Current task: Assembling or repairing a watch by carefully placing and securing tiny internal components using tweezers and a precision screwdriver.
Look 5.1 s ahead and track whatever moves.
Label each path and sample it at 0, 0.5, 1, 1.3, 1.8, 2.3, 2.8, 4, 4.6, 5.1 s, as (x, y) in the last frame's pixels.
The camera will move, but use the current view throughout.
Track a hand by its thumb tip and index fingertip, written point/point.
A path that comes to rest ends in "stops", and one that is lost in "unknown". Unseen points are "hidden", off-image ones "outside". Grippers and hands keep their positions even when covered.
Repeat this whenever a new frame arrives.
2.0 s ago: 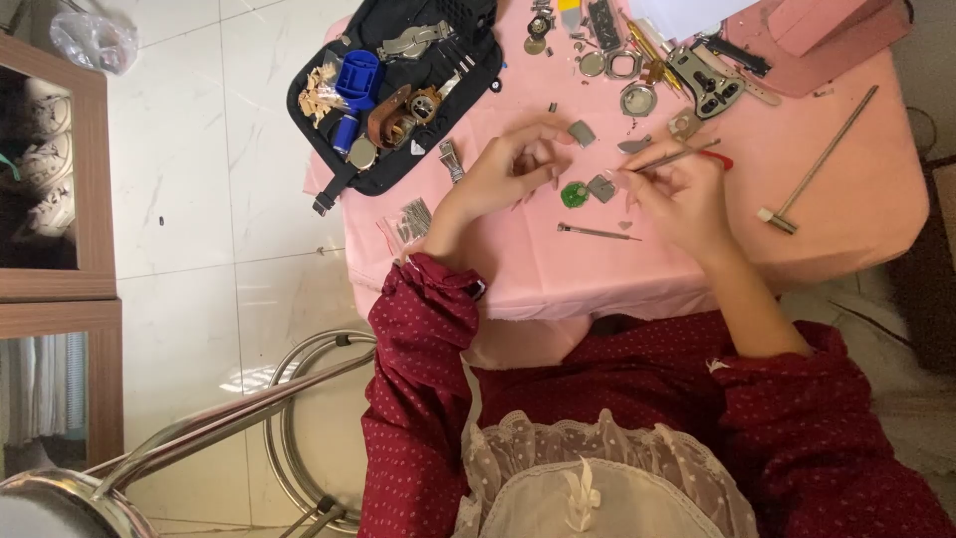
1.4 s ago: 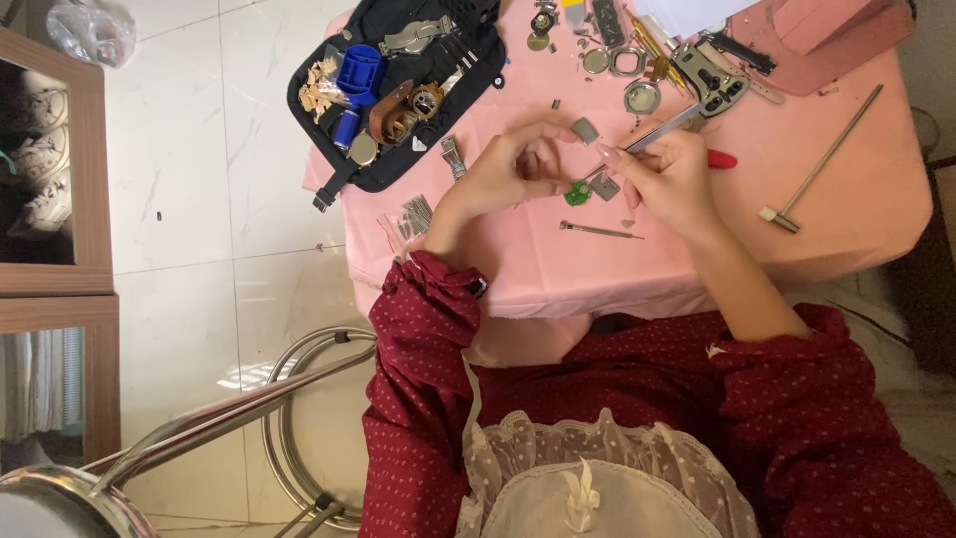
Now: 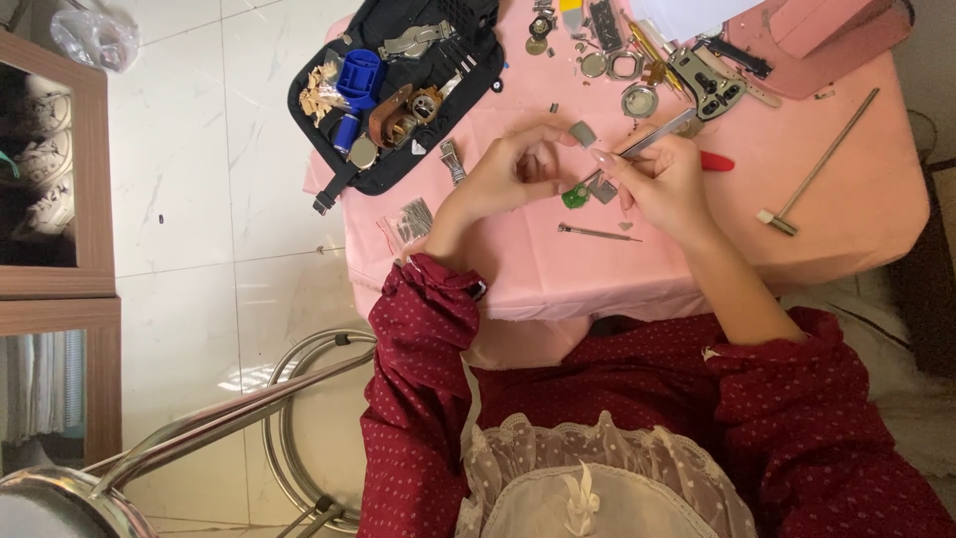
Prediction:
metal tweezers: (641, 145) (640, 145) (641, 147) (640, 146) (641, 148) (641, 147) (640, 147) (640, 149) (640, 149) (695, 139)
right hand: (603, 163)/(612, 165) (601, 163)/(611, 167) (602, 160)/(613, 163) (605, 159)/(616, 162) (607, 161)/(618, 166) (606, 157)/(615, 161) (607, 160)/(616, 162) (603, 157)/(612, 158) (605, 166)/(613, 164) (690, 134)/(656, 160)

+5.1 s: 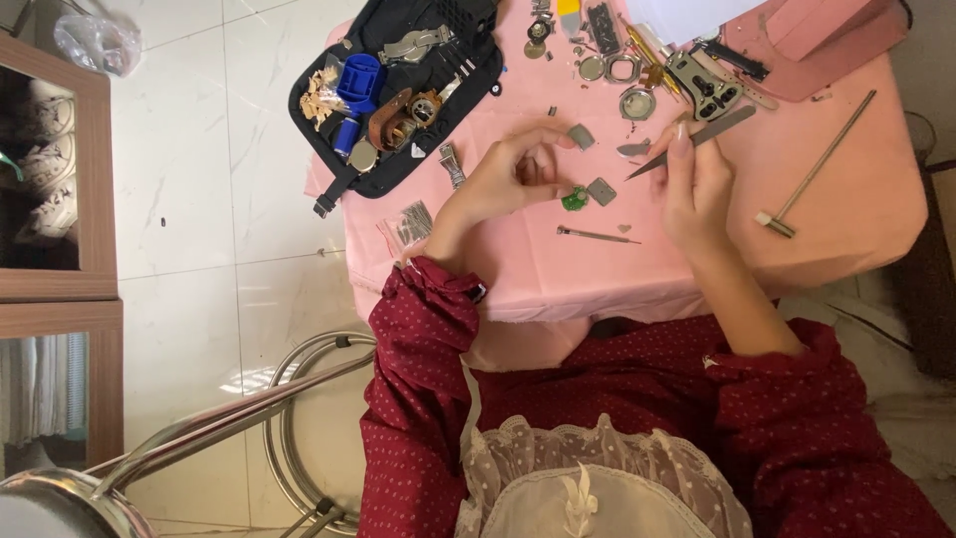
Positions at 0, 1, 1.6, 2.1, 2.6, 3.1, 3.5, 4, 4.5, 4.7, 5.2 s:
metal tweezers: (692, 140) (627, 171) (624, 175) (624, 189) (624, 189) hidden hidden hidden hidden hidden hidden
precision screwdriver: (597, 235) (597, 235) (597, 235) (593, 247) (596, 191) (593, 153) (581, 165) stops
right hand: (687, 136)/(653, 161) (612, 165)/(621, 163) (614, 178)/(618, 171) (573, 246)/(583, 238) (591, 196)/(582, 167) (587, 148)/(589, 151) (581, 167)/(595, 171) stops

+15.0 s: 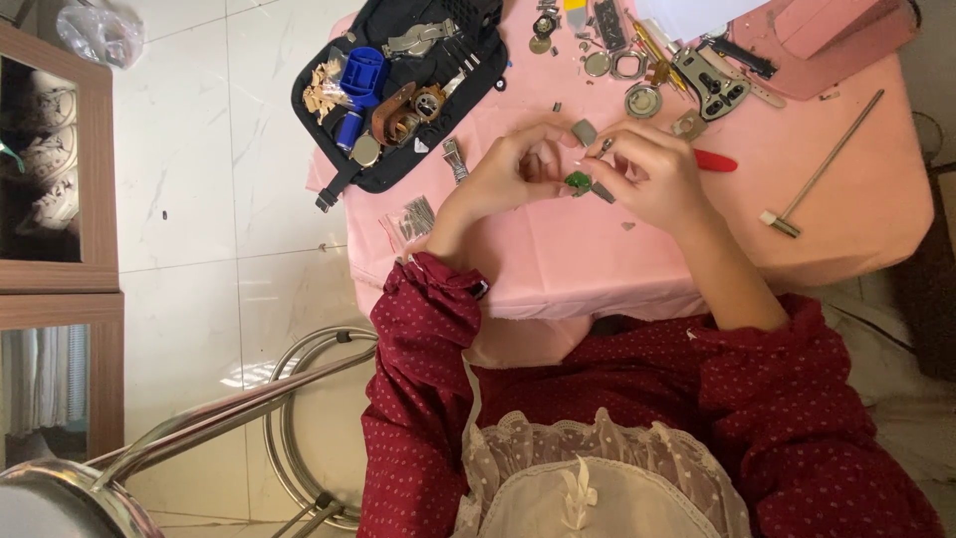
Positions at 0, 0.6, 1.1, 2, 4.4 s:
left hand: (569, 195)/(581, 146) (566, 181)/(574, 152) (573, 211)/(574, 165) (559, 203)/(574, 170) (616, 44)/outside
right hand: (587, 156)/(596, 159) (595, 143)/(602, 150) (600, 142)/(607, 151) (597, 142)/(604, 151) (626, 168)/(630, 158)

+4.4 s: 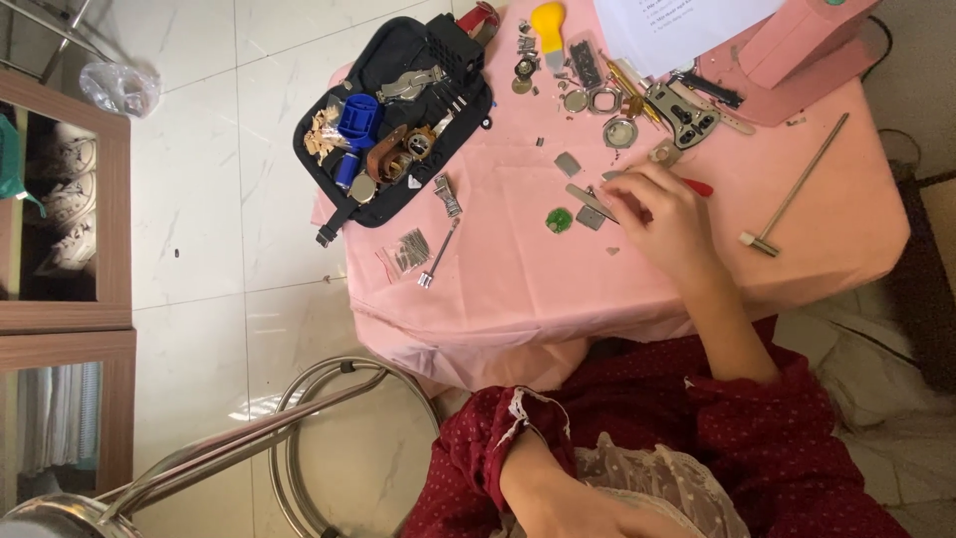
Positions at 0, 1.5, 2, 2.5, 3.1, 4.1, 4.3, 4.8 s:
left hand: (561, 96)/(563, 47) (591, 506)/(580, 507) (587, 348)/(577, 291) (547, 340)/(513, 286) (545, 309)/(504, 263) (548, 276)/(485, 235) (541, 277)/(482, 238) (548, 316)/(544, 288)

